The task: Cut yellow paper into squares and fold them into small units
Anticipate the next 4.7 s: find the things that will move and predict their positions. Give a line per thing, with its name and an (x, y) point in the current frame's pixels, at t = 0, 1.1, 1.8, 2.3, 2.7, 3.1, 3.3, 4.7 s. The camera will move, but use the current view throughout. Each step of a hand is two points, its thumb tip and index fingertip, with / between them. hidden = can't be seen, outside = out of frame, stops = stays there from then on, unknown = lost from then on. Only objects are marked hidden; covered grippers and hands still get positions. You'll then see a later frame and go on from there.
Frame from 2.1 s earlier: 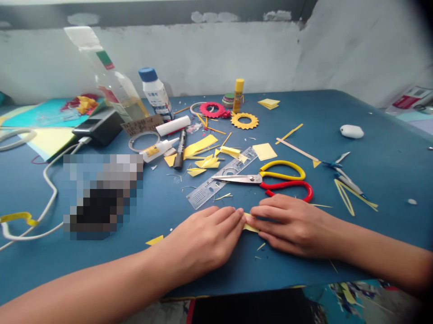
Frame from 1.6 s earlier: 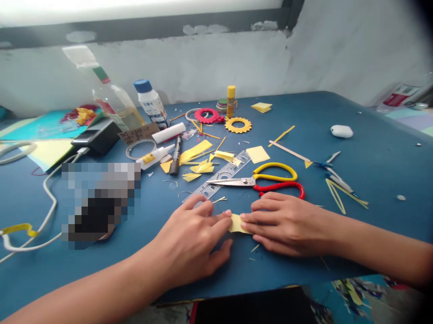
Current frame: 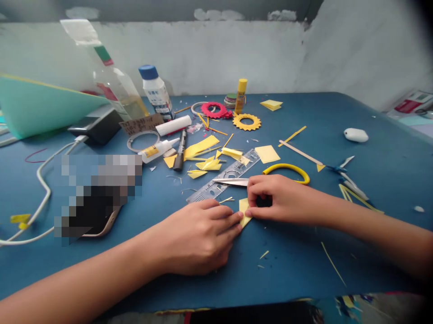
left hand: (232, 245)/(247, 230) (232, 245)/(245, 233) (231, 247)/(248, 232) (233, 248)/(248, 230) (235, 243)/(250, 229) (233, 250)/(250, 229) (233, 252)/(251, 231) (242, 264)/(254, 233)
right hand: (247, 212)/(255, 212) (246, 211)/(256, 212) (247, 211)/(257, 211) (246, 211)/(257, 211) (247, 211)/(258, 211) (246, 212)/(256, 211) (247, 212)/(255, 210) (263, 229)/(249, 221)

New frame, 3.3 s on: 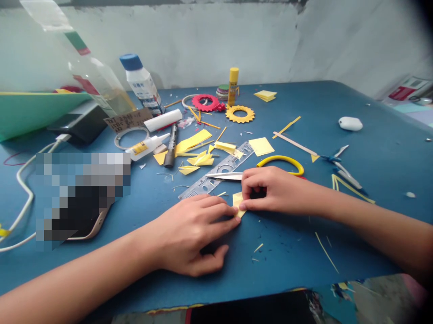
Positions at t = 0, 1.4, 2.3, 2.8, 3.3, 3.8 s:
left hand: (226, 248)/(245, 225) (235, 260)/(248, 228) (227, 246)/(247, 229) (227, 233)/(240, 234) (225, 245)/(241, 237) (226, 257)/(241, 234)
right hand: (240, 207)/(249, 204) (257, 223)/(243, 216) (260, 208)/(254, 206) (247, 204)/(248, 204) stops

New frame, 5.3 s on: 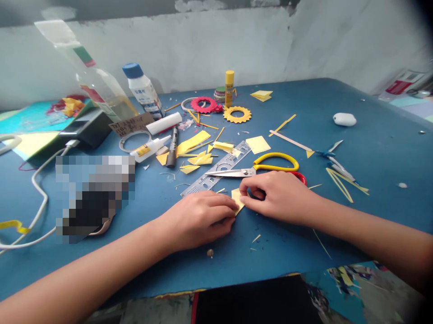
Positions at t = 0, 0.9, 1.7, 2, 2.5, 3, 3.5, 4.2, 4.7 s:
small folded yellow paper: (237, 200) (238, 196) (239, 199) (233, 202) (226, 202) (222, 203) (223, 231) (226, 236) (222, 230)
left hand: (233, 219)/(237, 222) (232, 239)/(247, 217) (234, 237)/(240, 224) (222, 212)/(223, 211) (214, 192)/(215, 194) (221, 190)/(221, 197) (228, 220)/(216, 223) (229, 222)/(220, 232) (227, 208)/(224, 220)
right hand: (244, 198)/(246, 200) (244, 195)/(248, 195) (253, 197)/(243, 194) (240, 203)/(227, 203) (231, 203)/(237, 199) (221, 203)/(229, 199) (221, 210)/(222, 209) (221, 212)/(226, 214) (225, 215)/(229, 211)

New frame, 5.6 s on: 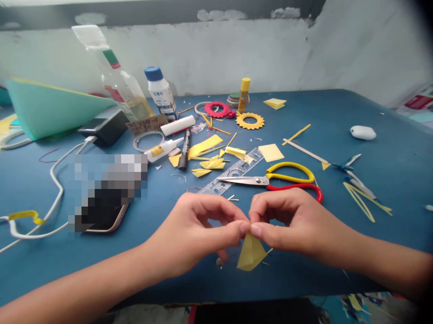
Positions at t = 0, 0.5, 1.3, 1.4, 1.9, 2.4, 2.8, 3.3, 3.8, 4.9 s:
small folded yellow paper: (251, 250) (250, 245) (249, 239) (250, 238) (252, 241) (266, 253) (265, 236) (261, 234) (257, 231) (257, 227)
left hand: (254, 231)/(249, 231) (249, 222)/(248, 229) (247, 218)/(243, 220) (247, 216)/(246, 216) (245, 211)/(248, 221) (247, 230)/(250, 225) (244, 224)/(248, 220) (244, 227)/(243, 217) (243, 225)/(241, 216) (243, 223)/(243, 210)
right hand: (248, 240)/(257, 240) (247, 235)/(252, 234) (241, 235)/(247, 237) (241, 233)/(246, 237) (241, 240)/(252, 245) (247, 245)/(258, 247) (245, 246)/(257, 244) (246, 241)/(257, 248) (245, 239)/(255, 248) (243, 236)/(255, 241)

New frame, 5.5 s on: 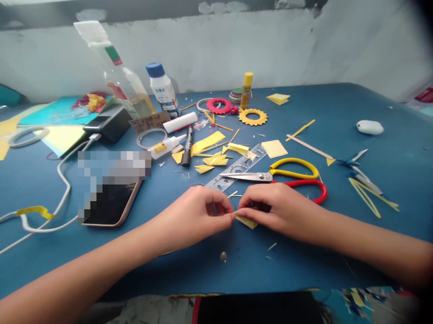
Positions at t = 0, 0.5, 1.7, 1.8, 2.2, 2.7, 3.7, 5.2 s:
left hand: (235, 216)/(234, 224) (225, 218)/(234, 222) (240, 243)/(252, 226) (241, 242)/(252, 224) (240, 249)/(250, 229) (242, 249)/(251, 229) (245, 245)/(248, 225) (230, 221)/(231, 219)
right hand: (238, 214)/(243, 217) (243, 215)/(236, 215) (259, 213)/(247, 214) (258, 213)/(247, 213) (267, 212)/(254, 216) (267, 213)/(257, 219) (252, 203)/(249, 207) (260, 215)/(244, 212)

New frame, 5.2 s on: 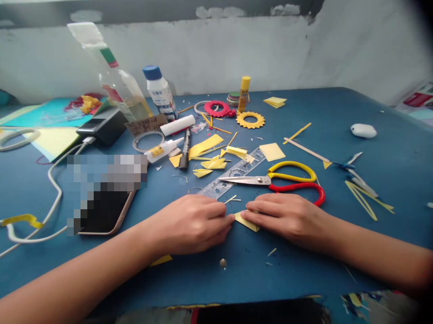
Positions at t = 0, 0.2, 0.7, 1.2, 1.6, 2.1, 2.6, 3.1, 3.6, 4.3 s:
left hand: (230, 227)/(230, 225) (230, 230)/(230, 227) (228, 227)/(228, 224) (227, 227)/(221, 227) (217, 231)/(225, 225) (215, 233)/(225, 226) (224, 244)/(233, 234) (235, 246)/(243, 229) (239, 236)/(242, 228) (242, 240)/(243, 232)
right hand: (260, 221)/(244, 217) (260, 219)/(243, 216) (263, 221)/(244, 217) (260, 220)/(244, 217) (262, 220)/(245, 218) (262, 219)/(244, 218) (259, 222)/(244, 218) (265, 218)/(252, 215) (264, 218)/(253, 216) (253, 219)/(255, 221)

